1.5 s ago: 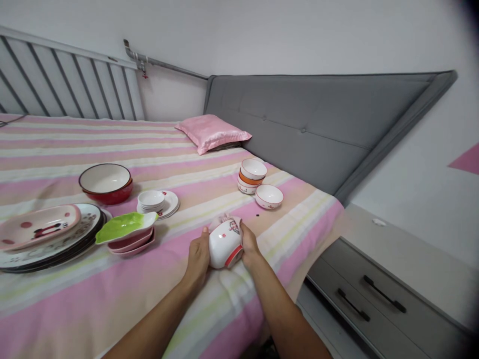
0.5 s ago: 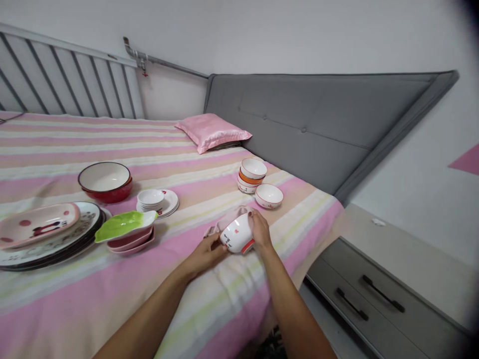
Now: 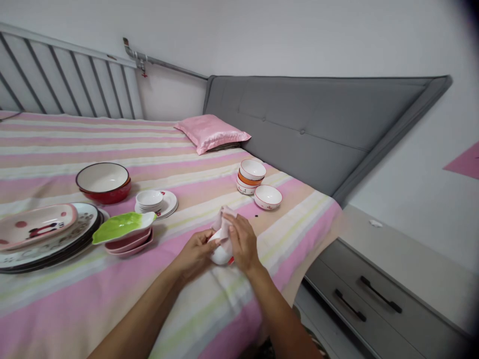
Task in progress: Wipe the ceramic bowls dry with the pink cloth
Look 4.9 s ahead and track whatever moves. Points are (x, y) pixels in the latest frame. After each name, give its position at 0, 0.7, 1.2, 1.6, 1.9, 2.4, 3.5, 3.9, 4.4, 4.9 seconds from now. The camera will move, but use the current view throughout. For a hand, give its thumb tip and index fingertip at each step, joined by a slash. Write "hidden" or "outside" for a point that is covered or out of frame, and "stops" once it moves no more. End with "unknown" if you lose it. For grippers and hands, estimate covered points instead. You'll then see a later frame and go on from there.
white ceramic bowl with red foot and cartoon print: (222, 249) (228, 239) (225, 242) (212, 255) (223, 243) (232, 238) (237, 236) (215, 251) (216, 249) (217, 243)
pink cloth: (223, 227) (232, 214) (223, 217) (213, 225) (224, 216) (220, 223) (224, 223) (219, 224) (219, 222) (234, 221)
left hand: (223, 241)/(224, 243) (222, 248)/(228, 243) (223, 252)/(228, 253) (215, 240)/(217, 244) (222, 261)/(230, 248) (226, 256)/(232, 257) (229, 252)/(232, 253) (218, 237)/(221, 242) (217, 232)/(223, 236) (208, 223)/(210, 237)
right hand: (232, 227)/(223, 215) (245, 216)/(238, 209) (239, 220)/(231, 209) (219, 234)/(208, 220) (237, 219)/(228, 209) (245, 217)/(237, 215) (251, 216)/(244, 209) (223, 230)/(217, 216) (225, 224)/(217, 214) (238, 219)/(228, 224)

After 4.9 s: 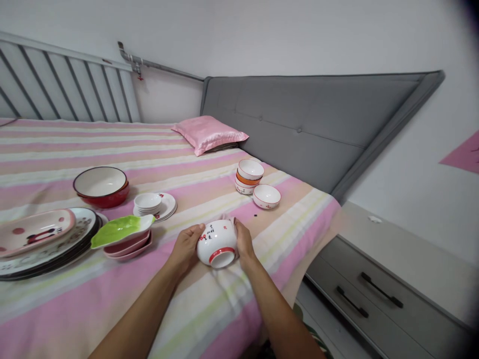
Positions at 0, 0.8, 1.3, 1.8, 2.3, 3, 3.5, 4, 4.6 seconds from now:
white ceramic bowl with red foot and cartoon print: (217, 243) (221, 238) (218, 244) (218, 244) (219, 245) (215, 242) (215, 233) (218, 234) (225, 230)
pink cloth: (233, 221) (237, 225) (235, 240) (236, 238) (235, 240) (225, 244) (225, 243) (228, 244) (229, 244)
left hand: (207, 224)/(209, 238) (228, 248)/(202, 222) (221, 265)/(215, 219) (221, 264)/(216, 219) (222, 267)/(217, 220) (220, 261)/(220, 221) (225, 256)/(210, 217) (233, 253)/(224, 226) (224, 252)/(222, 218)
right hand: (237, 219)/(227, 224) (239, 220)/(230, 225) (239, 238)/(233, 211) (245, 239)/(235, 218) (234, 235)/(236, 215) (230, 239)/(230, 217) (224, 239)/(226, 233) (226, 243)/(227, 234) (223, 251)/(224, 240)

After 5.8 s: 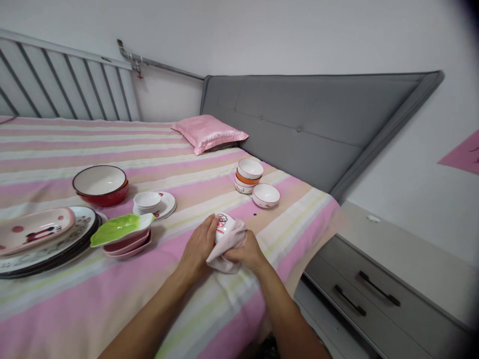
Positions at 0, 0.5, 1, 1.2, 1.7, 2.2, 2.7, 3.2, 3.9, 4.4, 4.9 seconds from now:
left hand: (221, 246)/(220, 217) (228, 258)/(216, 220) unknown

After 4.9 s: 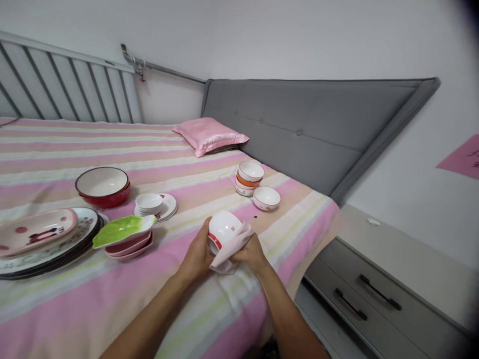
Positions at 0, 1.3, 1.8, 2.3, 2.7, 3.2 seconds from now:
white ceramic bowl with red foot and cartoon print: (223, 231) (223, 230) (225, 231) (227, 231) (224, 230) (216, 246)
left hand: (229, 255)/(215, 217) (236, 257)/(222, 220) (221, 253)/(215, 216) (220, 249)/(223, 221) (227, 259)/(225, 222) (219, 252)/(222, 230)
right hand: (227, 255)/(226, 241) (231, 253)/(229, 242) (227, 256)/(227, 245) (227, 250)/(231, 241) (236, 232)/(237, 228) (234, 234)/(232, 243)

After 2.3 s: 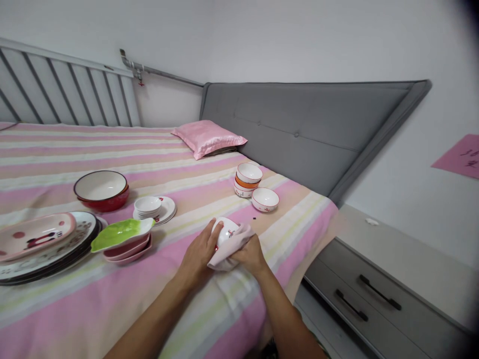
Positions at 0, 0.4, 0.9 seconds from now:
white ceramic bowl with red foot and cartoon print: (225, 233) (223, 232) (215, 248)
left hand: (219, 251)/(221, 223) (226, 262)/(223, 224) (218, 254)/(221, 232)
right hand: (226, 252)/(230, 243) (234, 234)/(236, 230) (233, 236)/(231, 245)

